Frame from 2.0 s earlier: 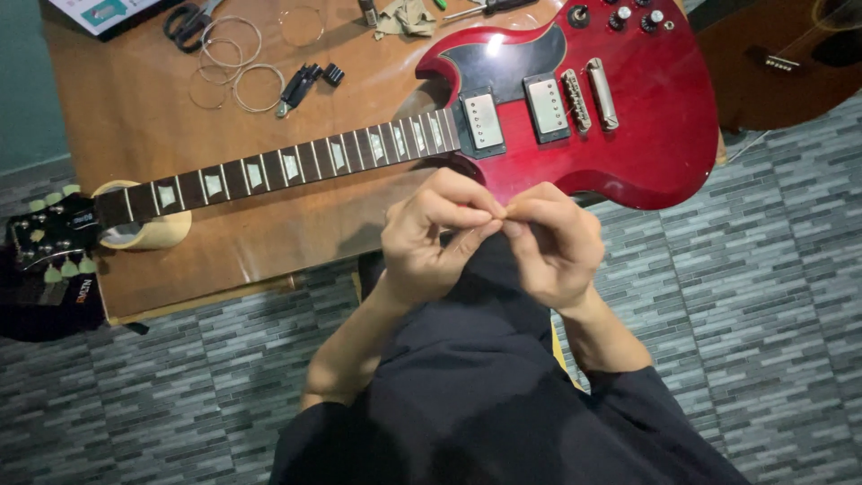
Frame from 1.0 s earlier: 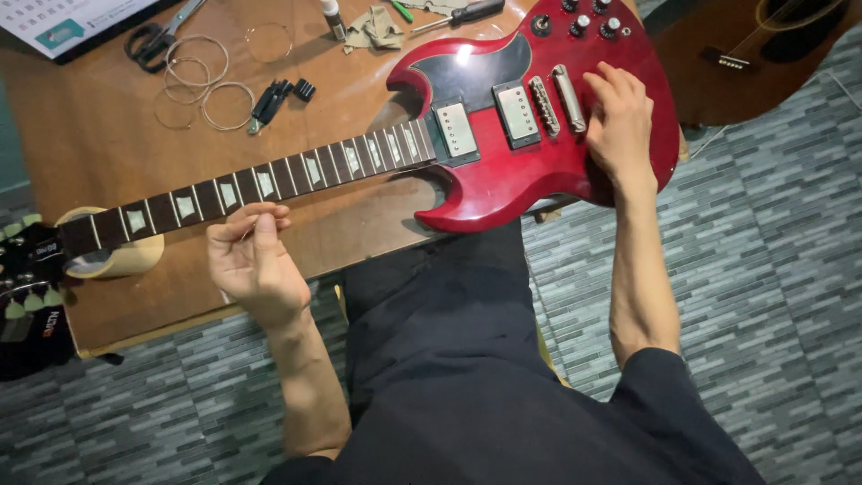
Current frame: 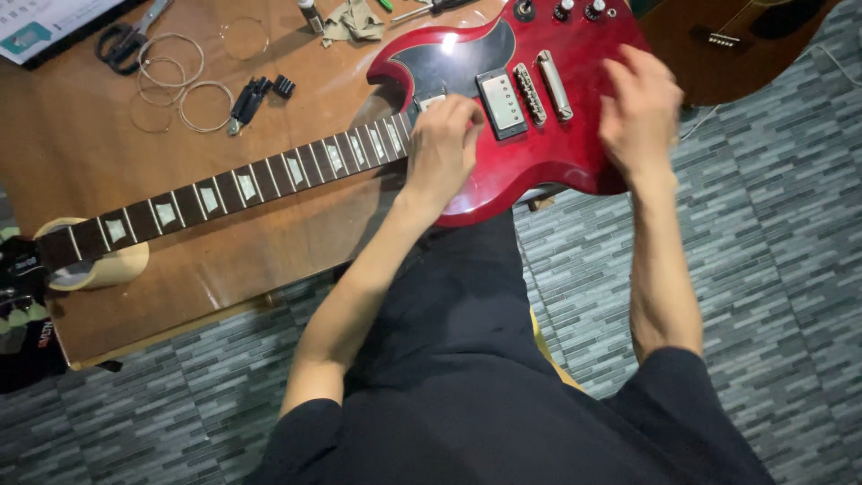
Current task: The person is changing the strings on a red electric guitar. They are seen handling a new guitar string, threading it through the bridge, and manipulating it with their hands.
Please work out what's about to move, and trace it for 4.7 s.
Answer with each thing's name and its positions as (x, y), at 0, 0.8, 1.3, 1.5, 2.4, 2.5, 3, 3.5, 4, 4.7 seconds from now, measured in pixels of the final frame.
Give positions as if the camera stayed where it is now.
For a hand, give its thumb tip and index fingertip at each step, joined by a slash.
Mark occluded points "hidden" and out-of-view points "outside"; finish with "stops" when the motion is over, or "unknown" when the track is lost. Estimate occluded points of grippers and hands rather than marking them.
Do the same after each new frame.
thin steel guitar string: (545, 92) (530, 195) (441, 228) (424, 250) (402, 235) (404, 235) (417, 227) (415, 233) (417, 215) (420, 197)
left hand: (474, 126)/(476, 128) (537, 165)/(554, 159) (401, 226)/(429, 254) (407, 254)/(428, 269) (354, 230)/(377, 231) (350, 231)/(382, 235) (398, 254)/(417, 261) (393, 245)/(416, 255) (361, 224)/(391, 243) (357, 233)/(396, 243)
right hand: (619, 101)/(611, 67) (535, 223)/(526, 213) (468, 250)/(486, 195) (426, 250)/(429, 233) (440, 241)/(430, 244) (438, 240)/(428, 241) (435, 201)/(430, 196) (426, 209)/(419, 206) (443, 203)/(438, 209) (460, 183)/(454, 180)

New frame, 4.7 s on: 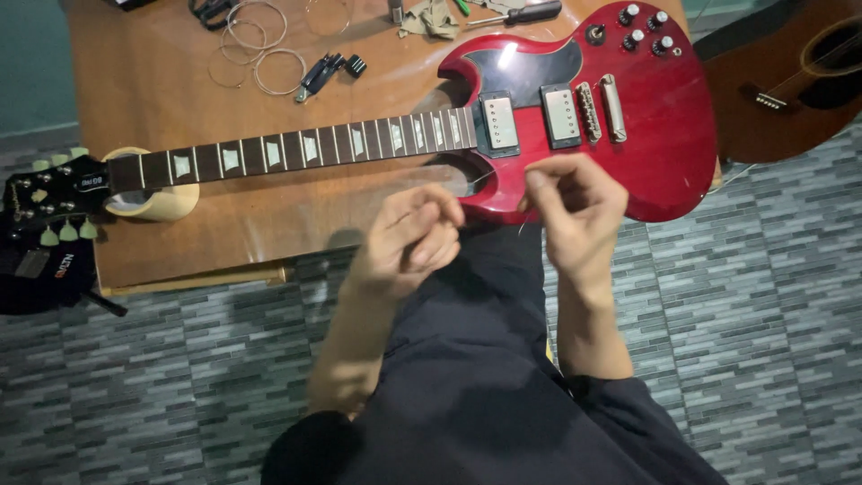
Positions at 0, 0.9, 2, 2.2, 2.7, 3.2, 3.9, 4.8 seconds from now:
thin steel guitar string: (493, 175) (479, 178) (461, 199) (466, 193) (475, 174) (473, 178) (483, 180) (481, 195)
left hand: (428, 197)/(461, 214) (386, 214)/(412, 216) (454, 201)/(466, 212) (452, 200)/(470, 206) (436, 201)/(482, 217) (446, 190)/(473, 219) (457, 194)/(480, 194) (467, 189)/(459, 222)
right hand: (532, 170)/(526, 165) (549, 164)/(544, 161) (474, 195)/(461, 188) (482, 180)/(467, 184) (519, 164)/(515, 161) (497, 171)/(484, 160) (515, 176)/(498, 173) (481, 222)/(490, 191)

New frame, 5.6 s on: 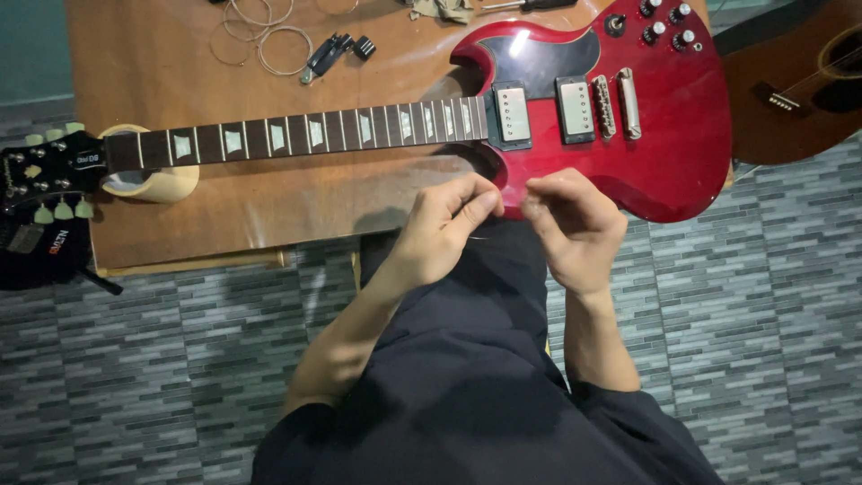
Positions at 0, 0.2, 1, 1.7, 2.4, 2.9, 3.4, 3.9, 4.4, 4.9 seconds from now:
thin steel guitar string: (513, 193) (513, 194) (515, 179) (506, 206) (516, 211) (511, 188) (517, 185) (513, 205) (475, 165) (448, 146)
left hand: (494, 189)/(504, 206) (493, 192)/(504, 213) (493, 178)/(507, 201) (498, 197)/(502, 210) (505, 204)/(515, 212) (495, 189)/(508, 204) (482, 182)/(496, 201) (491, 200)/(499, 224) (393, 121)/(412, 146) (427, 135)/(452, 139)
right hand: (520, 200)/(529, 179) (524, 193)/(522, 183) (536, 185)/(566, 154) (524, 204)/(513, 200) (526, 194)/(510, 196) (530, 184)/(520, 183) (580, 172)/(542, 160) (539, 191)/(530, 209) (548, 211)/(546, 225) (444, 179)/(444, 159)

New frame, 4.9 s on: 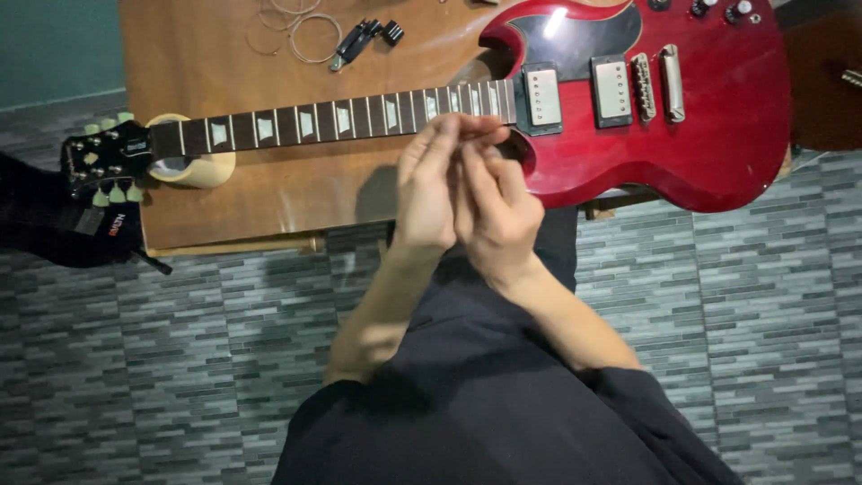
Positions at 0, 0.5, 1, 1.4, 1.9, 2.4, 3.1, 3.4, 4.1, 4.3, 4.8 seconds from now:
thin steel guitar string: (471, 132) (487, 122) (488, 115) (492, 108) (507, 95) (449, 75) (439, 68) (434, 70) (474, 95) (488, 97) (496, 88)
left hand: (451, 121)/(475, 125) (448, 132)/(440, 161) (446, 115)/(444, 155) (460, 109)/(459, 145) (466, 108)/(481, 121) (432, 91)/(453, 96) (418, 88)/(447, 99) (412, 83)/(440, 107) (461, 104)/(471, 140) (462, 126)/(478, 152) (466, 107)/(481, 131)
right hand: (466, 166)/(466, 145) (496, 144)/(519, 98) (519, 110)/(512, 132) (512, 106)/(502, 87) (557, 80)/(557, 69) (454, 208)/(440, 208) (445, 210)/(436, 210) (445, 207)/(435, 202) (494, 86)/(483, 83) (534, 68)/(518, 67) (540, 81)/(526, 77)

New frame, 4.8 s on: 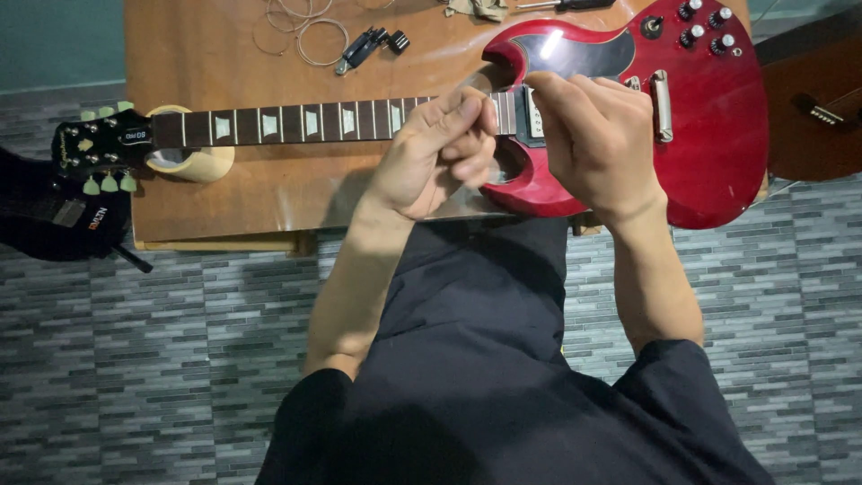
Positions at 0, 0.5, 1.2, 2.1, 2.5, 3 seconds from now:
thin steel guitar string: (505, 92) (525, 93) (529, 113) (442, 66) (440, 62) (437, 60)
left hand: (477, 107)/(489, 131) (481, 99)/(496, 127) (497, 115)/(508, 145) (428, 76)/(455, 92) (424, 75)/(452, 90) (417, 73)/(453, 93)
right hand: (545, 87)/(533, 83) (527, 161)/(541, 116) (560, 126)/(557, 103) (456, 252)/(439, 241) (457, 252)/(442, 241) (451, 246)/(436, 235)

